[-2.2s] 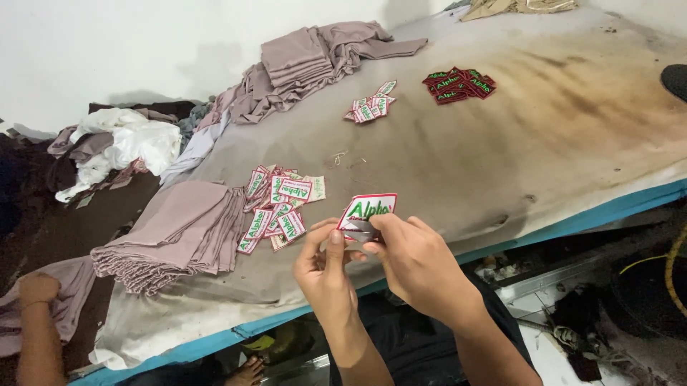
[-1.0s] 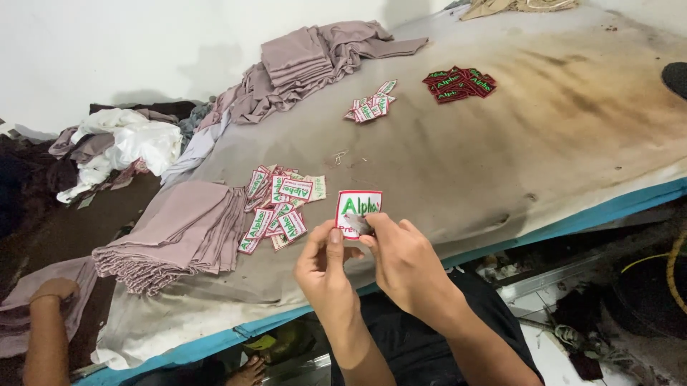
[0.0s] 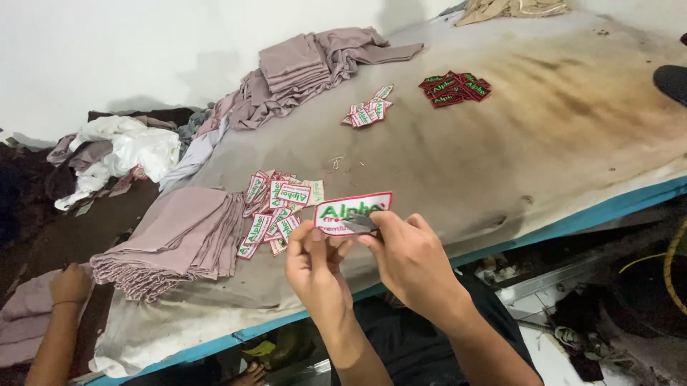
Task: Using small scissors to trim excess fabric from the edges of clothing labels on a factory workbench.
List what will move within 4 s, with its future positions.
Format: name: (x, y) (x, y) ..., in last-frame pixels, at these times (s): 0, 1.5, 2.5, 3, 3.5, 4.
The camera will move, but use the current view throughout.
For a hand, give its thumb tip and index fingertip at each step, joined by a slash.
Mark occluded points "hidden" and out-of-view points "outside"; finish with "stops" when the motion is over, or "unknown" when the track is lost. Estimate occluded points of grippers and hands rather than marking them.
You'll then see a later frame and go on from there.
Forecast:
white Alpha label with red border: (353, 213) (351, 215) (343, 214) (349, 215) (336, 223) (331, 230)
small metal thread snips: (362, 224) (358, 223) (360, 222) (362, 223) (359, 228) (349, 231)
left hand: (314, 232)/(315, 224) (336, 234)/(341, 224) (325, 233)/(327, 221) (337, 236)/(339, 223) (323, 232)/(331, 229) (322, 238)/(329, 229)
right hand: (362, 237)/(371, 227) (362, 236)/(367, 229) (360, 234)/(367, 228) (362, 233)/(369, 228) (358, 240)/(362, 236) (352, 242)/(353, 243)

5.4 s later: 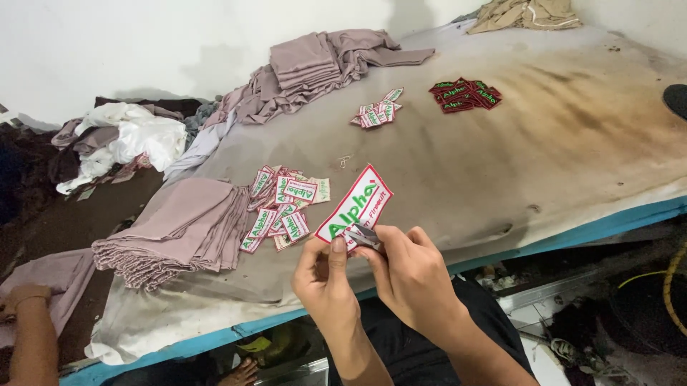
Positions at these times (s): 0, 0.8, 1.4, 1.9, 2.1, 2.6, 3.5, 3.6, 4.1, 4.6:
white Alpha label with red border: (354, 208) (374, 222) (364, 221) (352, 211) (348, 210) (351, 210) (349, 211) (350, 210) (349, 220) (349, 216)
small metal thread snips: (365, 236) (392, 228) (372, 243) (368, 237) (368, 235) (369, 236) (362, 240) (363, 238) (368, 234) (366, 231)
left hand: (337, 240)/(344, 242) (352, 239)/(359, 255) (343, 240)/(353, 239) (333, 239)/(341, 235) (331, 240)/(338, 235) (335, 240)/(340, 239) (339, 240)/(345, 243) (338, 240)/(344, 243) (328, 241)/(327, 257) (345, 236)/(328, 225)
right hand: (364, 249)/(373, 244) (394, 243)/(397, 238) (373, 249)/(387, 252) (369, 253)/(371, 235) (371, 251)/(371, 232) (371, 252)/(372, 233) (367, 251)/(371, 253) (372, 248)/(371, 250) (369, 245)/(377, 238) (372, 244)/(375, 237)

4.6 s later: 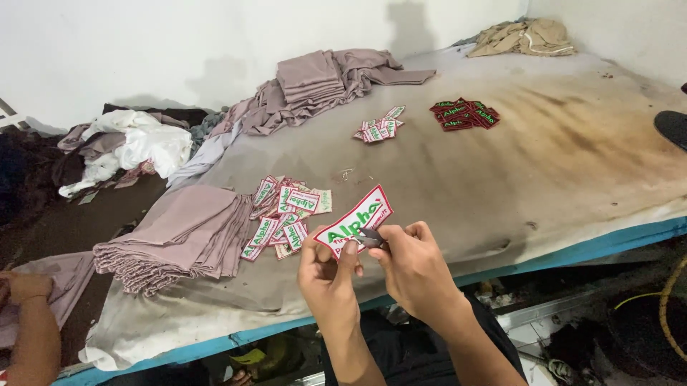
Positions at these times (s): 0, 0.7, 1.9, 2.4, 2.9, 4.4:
white Alpha label with red border: (355, 223) (353, 226) (340, 223) (350, 224) (347, 224) (362, 221)
left hand: (351, 242)/(334, 231) (341, 245)/(326, 263) (332, 244)/(316, 221) (351, 242)/(337, 241) (346, 243)/(334, 239) (343, 246)/(342, 240)
right hand: (377, 251)/(379, 244) (383, 255)/(387, 246) (380, 249)/(386, 240) (379, 249)/(383, 236) (375, 256)/(377, 251) (377, 250)/(386, 258)

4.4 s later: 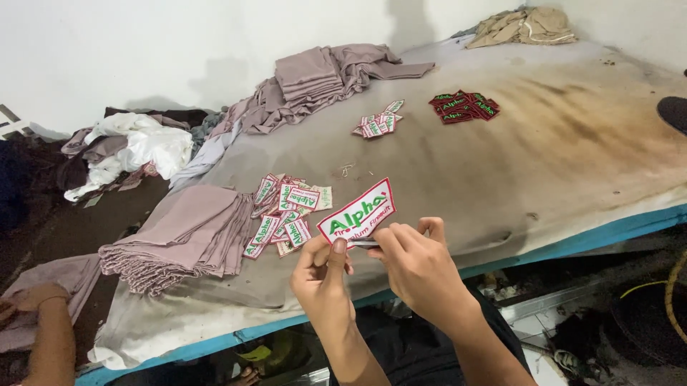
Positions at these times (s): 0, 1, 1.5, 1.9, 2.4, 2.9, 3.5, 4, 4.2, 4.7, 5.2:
white Alpha label with red border: (359, 216) (347, 239) (335, 243) (323, 244) (332, 238) (349, 241) (348, 240) (348, 240) (352, 242) (331, 237) (324, 240)
small metal thread snips: (366, 242) (415, 243) (406, 247) (423, 252) (406, 285) (433, 222) (387, 233) (389, 233) (385, 235) (406, 232) (386, 239)
left hand: (340, 241)/(339, 235) (372, 246)/(366, 236) (351, 239)/(350, 235) (340, 239)/(336, 236) (349, 236)/(350, 232) (364, 243)/(367, 248) (368, 245)/(365, 240) (369, 248)/(367, 251) (370, 249)/(368, 253) (350, 242)/(356, 247) (351, 245)/(350, 246)
right hand: (373, 243)/(382, 252) (389, 237)/(388, 247) (369, 255)/(377, 244) (386, 251)/(396, 261) (368, 285)/(384, 284) (402, 244)/(431, 212) (399, 235)/(395, 221) (389, 239)/(402, 234) (390, 238)/(400, 237) (398, 241)/(409, 229) (391, 245)/(400, 239)

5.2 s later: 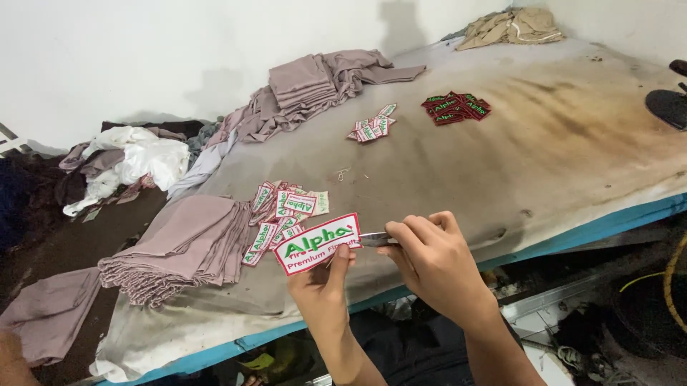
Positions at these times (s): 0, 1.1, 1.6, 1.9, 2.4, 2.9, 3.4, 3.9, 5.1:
white Alpha label with red border: (318, 243) (320, 244) (325, 246) (324, 249) (332, 249) (311, 251) (310, 252) (314, 252) (333, 239)
left hand: (344, 247)/(344, 248) (345, 248)/(343, 246) (348, 251)/(346, 242) (344, 248)/(342, 237) (350, 251)/(358, 249) (328, 249)/(322, 241) (329, 249)/(318, 239) (331, 248)/(337, 242) (349, 251)/(354, 276)

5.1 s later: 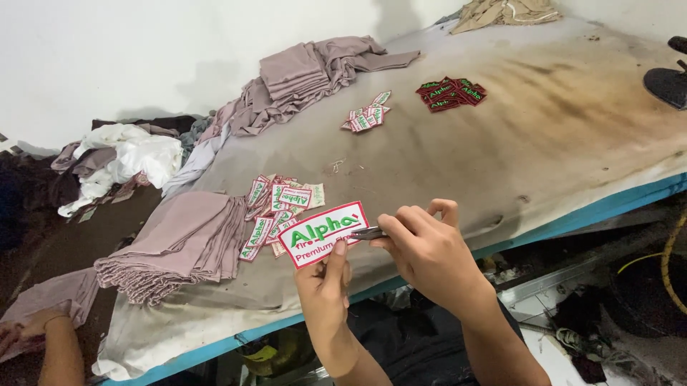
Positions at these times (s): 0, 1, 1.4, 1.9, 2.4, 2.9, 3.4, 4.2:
white Alpha label with red border: (324, 233) (343, 240) (348, 231) (317, 228) (317, 236) (324, 236) (323, 239) (361, 229)
small metal thread snips: (369, 233) (417, 235) (423, 231) (368, 226) (362, 230) (362, 231) (361, 232) (443, 230)
left hand: (340, 244)/(346, 269) (372, 253)/(363, 245) (351, 245)/(364, 248) (326, 242)/(335, 241) (336, 238)/(331, 234) (346, 237)/(341, 236) (344, 239)/(338, 237) (388, 256)/(362, 206)
right hand: (376, 235)/(386, 232) (381, 227)/(380, 226) (388, 222)/(385, 224) (369, 233)/(377, 223) (365, 238)/(372, 227) (364, 238)/(370, 226) (367, 237)/(371, 230) (404, 217)/(398, 222)

